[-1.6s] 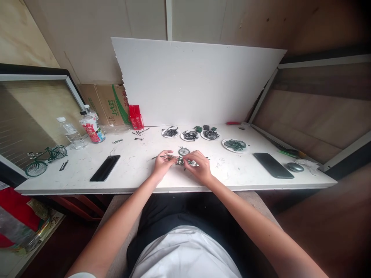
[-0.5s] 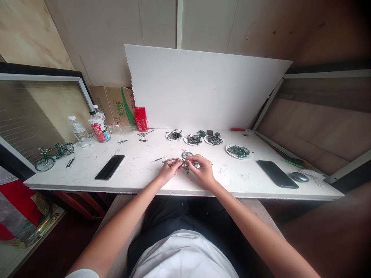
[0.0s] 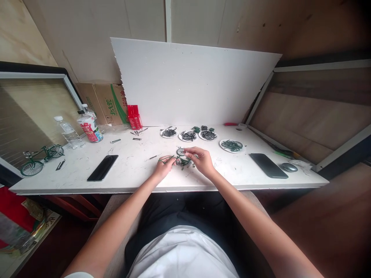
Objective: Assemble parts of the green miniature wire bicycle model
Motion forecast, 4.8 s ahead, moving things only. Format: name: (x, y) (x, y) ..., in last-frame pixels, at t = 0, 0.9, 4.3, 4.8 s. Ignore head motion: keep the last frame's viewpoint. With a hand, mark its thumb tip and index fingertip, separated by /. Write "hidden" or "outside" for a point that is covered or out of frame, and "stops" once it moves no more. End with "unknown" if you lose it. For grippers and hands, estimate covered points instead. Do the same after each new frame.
green miniature bicycle frame: (168, 159) (172, 163) stops
right hand: (185, 154)/(183, 151) (182, 161)/(183, 159) (235, 125)/(232, 124) (185, 152)/(184, 154)

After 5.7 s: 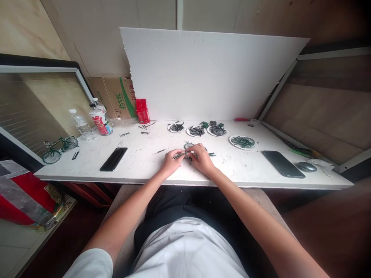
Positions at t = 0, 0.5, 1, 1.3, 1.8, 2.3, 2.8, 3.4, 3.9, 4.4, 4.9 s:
green miniature bicycle frame: (179, 155) (181, 156) (180, 155) (180, 155) (181, 153) (177, 149) (179, 152) (179, 143) (180, 141) (162, 134) (158, 140)
right hand: (188, 152)/(185, 152) (190, 152)/(185, 152) (191, 153)/(185, 152) (190, 152)/(185, 152) (190, 151)/(186, 151) (188, 152)/(187, 151) (190, 152)/(186, 154) (192, 150)/(187, 151) (190, 150)/(188, 152) (186, 161)/(188, 158) (190, 153)/(191, 152)

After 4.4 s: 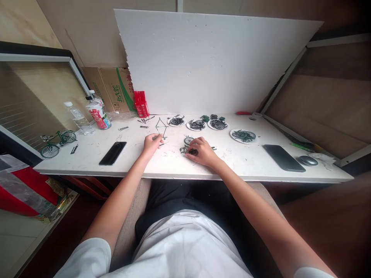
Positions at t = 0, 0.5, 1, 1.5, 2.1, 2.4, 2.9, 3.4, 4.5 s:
green miniature bicycle frame: (161, 127) (157, 135) (159, 140) stops
left hand: (163, 135)/(163, 138) (158, 140)/(157, 142) (156, 138)/(154, 138) (184, 145)/(183, 142) (184, 146)/(183, 148) stops
right hand: (185, 155)/(188, 152) (190, 147)/(191, 146) (204, 137)/(205, 137) (192, 145)/(190, 143) (201, 148)/(201, 139) (202, 145)/(200, 144) (209, 138)/(210, 133) (194, 155)/(195, 148) (198, 145)/(199, 143)

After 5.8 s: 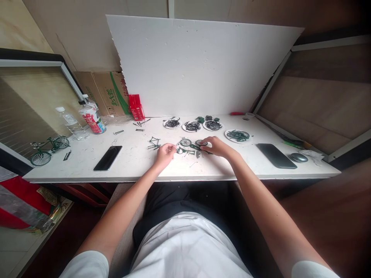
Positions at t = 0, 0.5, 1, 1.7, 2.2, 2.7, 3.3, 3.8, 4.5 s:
curved green miniature fender: hidden hidden (206, 148) (214, 145) (211, 147) (212, 148) stops
right hand: (201, 147)/(199, 145) (203, 150)/(199, 144) (203, 146)/(202, 145) (209, 138)/(211, 141) (209, 147)/(209, 143) (211, 151)/(209, 147) (208, 150)/(207, 145) (210, 145)/(207, 143) (208, 143)/(208, 142)

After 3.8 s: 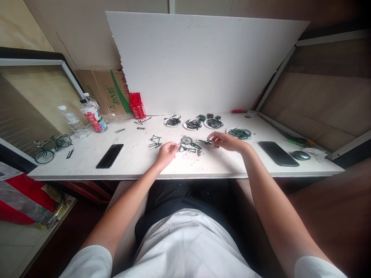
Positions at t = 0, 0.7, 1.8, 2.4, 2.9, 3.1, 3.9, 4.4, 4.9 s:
right hand: (211, 143)/(208, 141) (210, 141)/(209, 140) (204, 138)/(206, 136) (204, 138)/(205, 139) (202, 139)/(203, 141) (197, 144)/(198, 145) (191, 152)/(188, 154) stops

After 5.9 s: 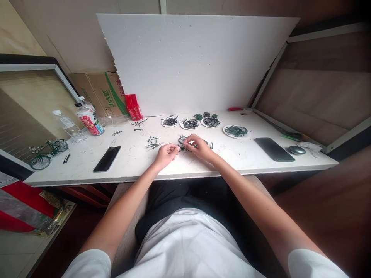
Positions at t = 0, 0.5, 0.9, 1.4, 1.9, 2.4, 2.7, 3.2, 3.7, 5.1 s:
thin dark miniature bicycle part: (183, 145) (179, 147) (179, 148) (179, 148) (178, 148) (178, 148) (178, 148) (180, 148) (178, 146) (175, 140)

